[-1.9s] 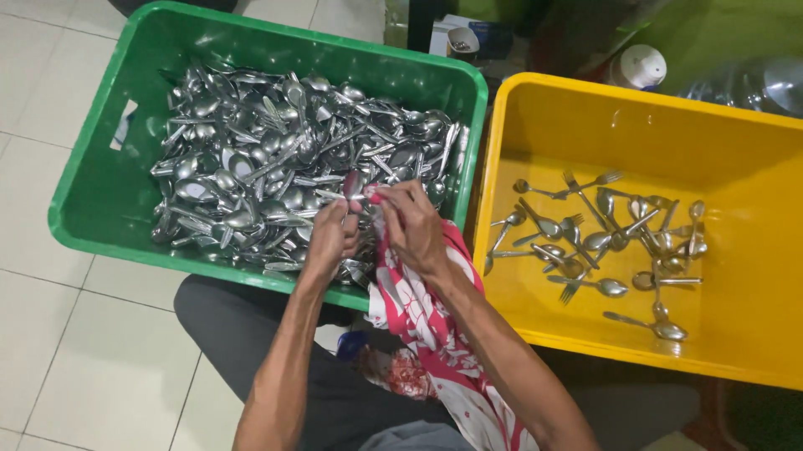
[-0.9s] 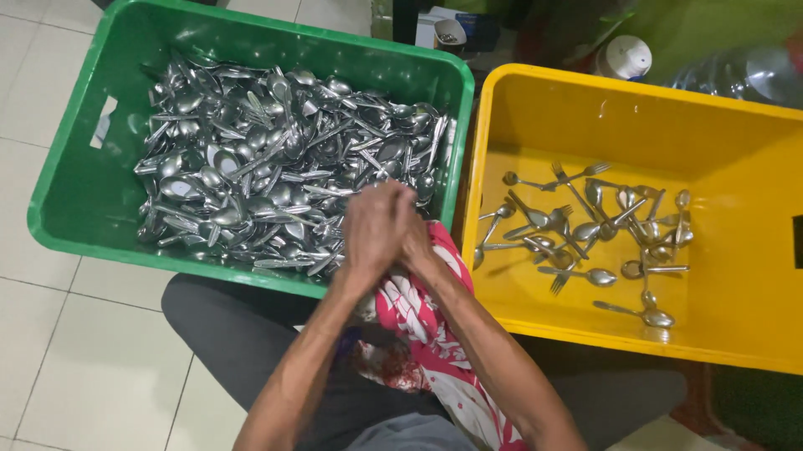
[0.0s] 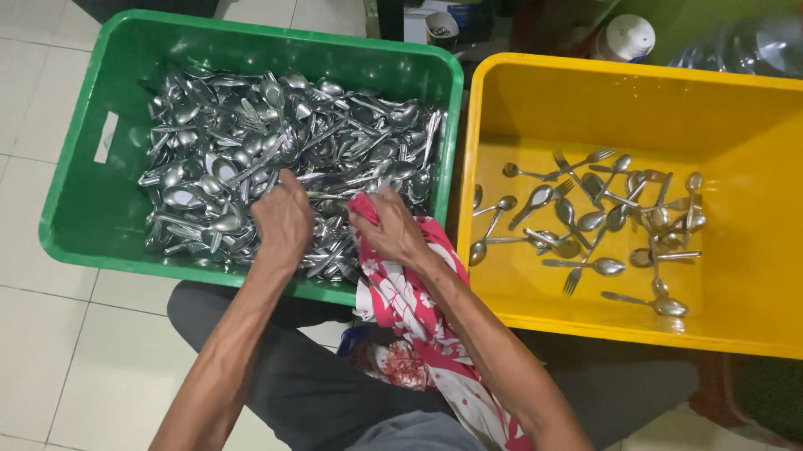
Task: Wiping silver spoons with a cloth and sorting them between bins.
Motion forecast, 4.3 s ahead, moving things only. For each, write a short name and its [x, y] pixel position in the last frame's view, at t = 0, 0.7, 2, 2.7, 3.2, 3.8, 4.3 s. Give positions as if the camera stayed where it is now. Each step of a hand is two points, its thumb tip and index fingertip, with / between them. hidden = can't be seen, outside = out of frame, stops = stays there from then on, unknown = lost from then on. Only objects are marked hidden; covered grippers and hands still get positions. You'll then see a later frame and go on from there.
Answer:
silver spoon: [329, 195] [336, 197] [354, 205] [343, 190] [338, 176] [345, 191] [347, 217]
left hand: [299, 199]/[290, 188] [326, 224]/[340, 238] [336, 229]/[345, 244] [348, 203]/[334, 206] [335, 200]/[346, 195] [332, 223]/[339, 204] [356, 235]/[350, 207]
right hand: [353, 217]/[366, 217] [355, 184]/[351, 172] [370, 176]/[372, 178] [372, 180]/[380, 183] [354, 193]/[355, 183] [389, 168]/[393, 162] [353, 193]/[349, 184]

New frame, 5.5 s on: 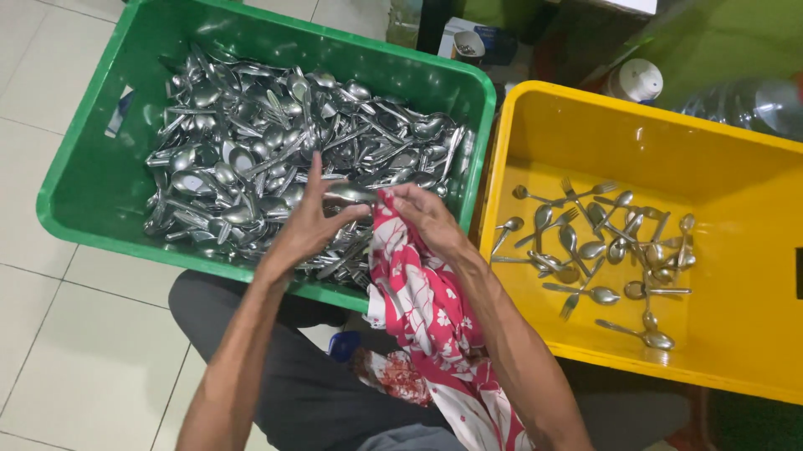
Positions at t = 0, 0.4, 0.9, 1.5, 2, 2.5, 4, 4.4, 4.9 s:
pink and white floral cloth: [433, 316] [448, 321] [430, 332] [433, 331] [436, 324] [429, 322] [426, 331] [425, 331] [423, 316]
silver spoon: [356, 194] [351, 193] [344, 192] [374, 204] [398, 214] [369, 217] [350, 205] [367, 210] [393, 216]
left hand: [377, 217]/[340, 165] [450, 306]/[432, 281] [339, 184]/[364, 179] [381, 231]/[386, 248] [397, 234]/[389, 230] [354, 180]/[387, 174] [336, 165]/[354, 163] [394, 187]/[411, 177] [384, 195]/[388, 171]
right hand: [396, 207]/[386, 196] [423, 175]/[422, 165] [374, 223]/[369, 215] [383, 207]/[379, 205] [394, 201]/[397, 186] [406, 195]/[394, 200] [379, 253]/[378, 244] [380, 219]/[378, 201] [403, 195]/[402, 186]

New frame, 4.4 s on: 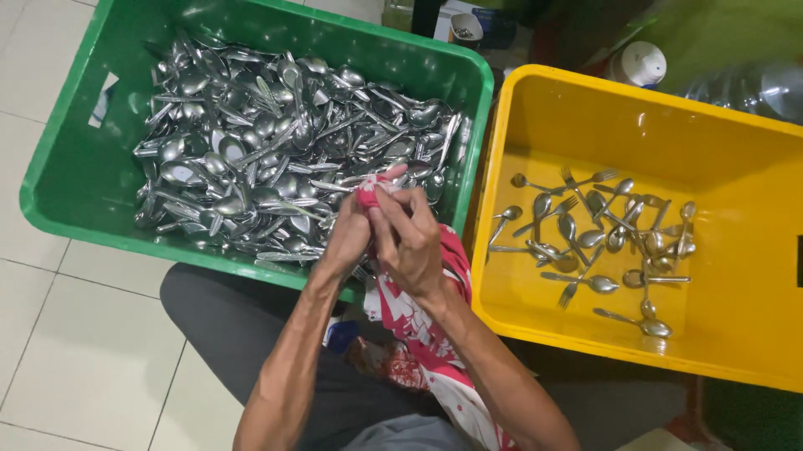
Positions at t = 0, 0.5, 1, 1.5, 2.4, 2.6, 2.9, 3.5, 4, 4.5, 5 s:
pink and white floral cloth: [420, 326] [418, 311] [420, 323] [430, 324] [418, 306] [422, 327] [426, 322] [448, 402] [558, 387] [456, 280] [437, 286]
silver spoon: [360, 203] [385, 209] [371, 188] [344, 201] [333, 193] [391, 184] [450, 193] [579, 211] stops
left hand: [387, 179]/[405, 169] [376, 188]/[380, 163] [356, 167]/[408, 174] [317, 138]/[353, 133] [310, 171]/[335, 168] [364, 164]/[374, 167] [402, 185]/[406, 165] outside outside/[554, 350] [435, 307]/[426, 275] [291, 94]/[293, 89]
right hand: [373, 212]/[371, 194] [396, 187]/[395, 177] [373, 219]/[368, 212] [371, 270]/[365, 272] [385, 236]/[389, 218] [366, 252]/[377, 232] [397, 237]/[396, 208] outside [567, 421]/[535, 381] [459, 122]/[447, 109] [419, 148]/[411, 151]

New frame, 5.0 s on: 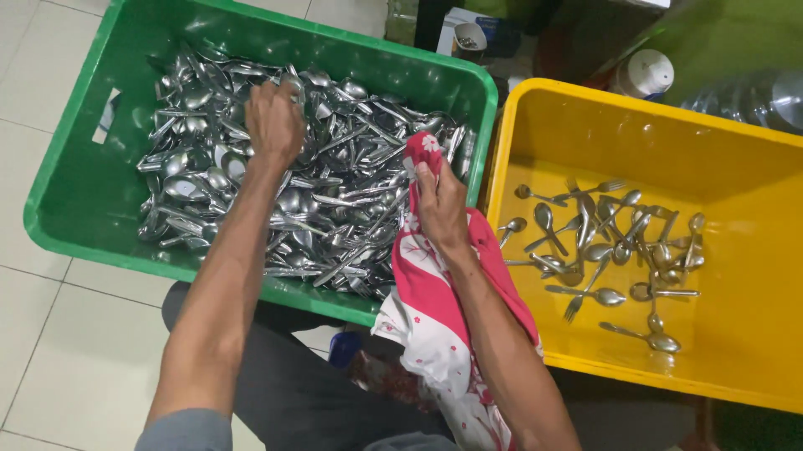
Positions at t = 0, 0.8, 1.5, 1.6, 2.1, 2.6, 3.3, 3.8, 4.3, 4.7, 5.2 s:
pink and white floral cloth: [442, 307] [448, 322] [441, 333] [439, 332] [440, 326] [443, 334] [440, 328] stops
silver spoon: hidden [339, 175] [367, 213] [375, 212] [368, 197] [378, 197] [381, 203] [369, 196] [400, 186] [397, 194] [348, 203]
left hand: [294, 110]/[297, 105] [323, 201]/[341, 200] [356, 225]/[366, 241] [358, 227]/[366, 243] [343, 223]/[363, 234] [357, 225]/[367, 230] [363, 227]/[373, 236] [361, 225]/[374, 233] [403, 241]/[387, 233] [404, 252]/[386, 267] [322, 176]/[340, 160]
right hand: [422, 168]/[414, 170] [409, 174]/[404, 174] [387, 191]/[380, 176] [396, 184]/[387, 171] [409, 177]/[405, 164] [373, 203]/[375, 199] [406, 180]/[398, 167] [391, 183]/[390, 202] [390, 184]/[390, 205] [392, 188]/[395, 207] [374, 222]/[363, 232]

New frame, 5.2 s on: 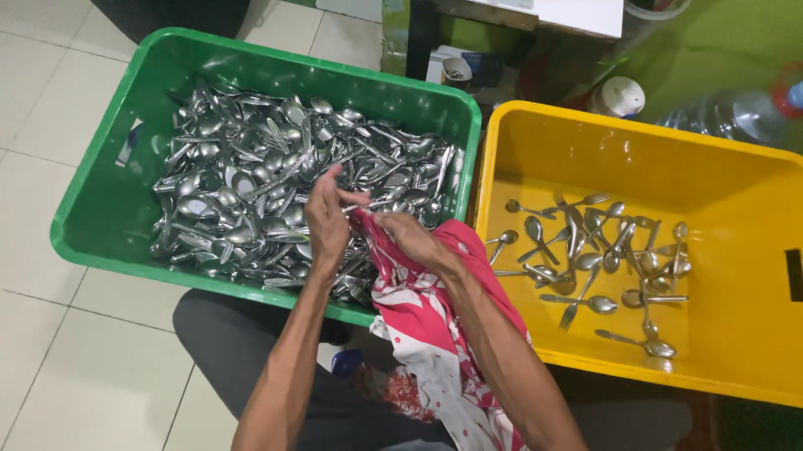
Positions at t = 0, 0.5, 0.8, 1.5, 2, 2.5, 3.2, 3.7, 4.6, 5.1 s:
silver spoon: [351, 207] [341, 192] [335, 183] [352, 167] [400, 151] [326, 180] [383, 229] [376, 221] [359, 213] hidden
left hand: [328, 181]/[343, 168] [341, 168]/[361, 175] [316, 141]/[342, 151] [319, 143]/[338, 140] [412, 209]/[405, 204] [341, 195]/[361, 192] [352, 236]/[372, 236] [364, 239]/[377, 240] [356, 238]/[365, 233] [389, 235]/[387, 230]
right hand: [375, 223]/[365, 234] [365, 236]/[358, 233] [359, 226]/[363, 242] [374, 211]/[372, 226] [399, 183]/[397, 199] [380, 215]/[376, 213] [407, 181]/[404, 182] [389, 187]/[387, 188] [362, 219]/[366, 221] [386, 200]/[385, 221]

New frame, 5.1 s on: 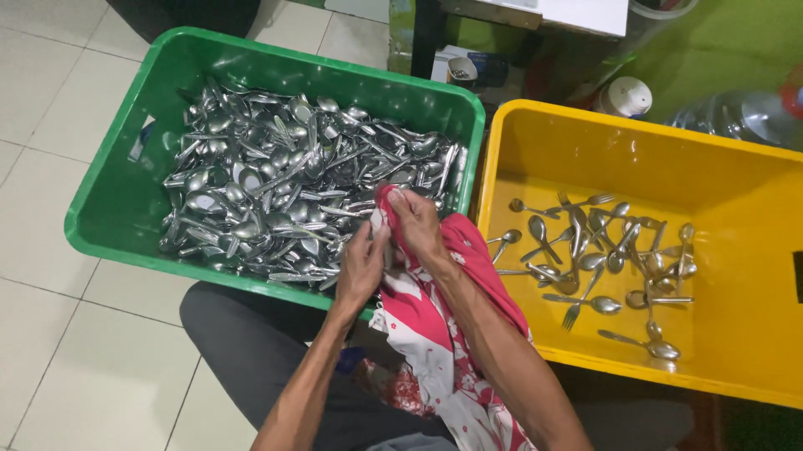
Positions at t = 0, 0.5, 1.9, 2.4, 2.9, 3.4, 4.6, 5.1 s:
silver spoon: hidden hidden hidden [347, 195] [332, 189] hidden [352, 207] [332, 165]
left hand: [390, 229]/[388, 225] [360, 184]/[376, 168] [378, 202]/[389, 189] [340, 171]/[353, 164] [339, 204]/[354, 196] [376, 226]/[391, 239] [326, 189]/[338, 186] [318, 136]/[331, 162]
right hand: [387, 194]/[386, 216] [382, 193]/[371, 205] [391, 189]/[394, 190] [361, 245]/[358, 240] [386, 210]/[371, 205] [378, 202]/[382, 198] [364, 220]/[374, 240] [384, 207]/[372, 218]

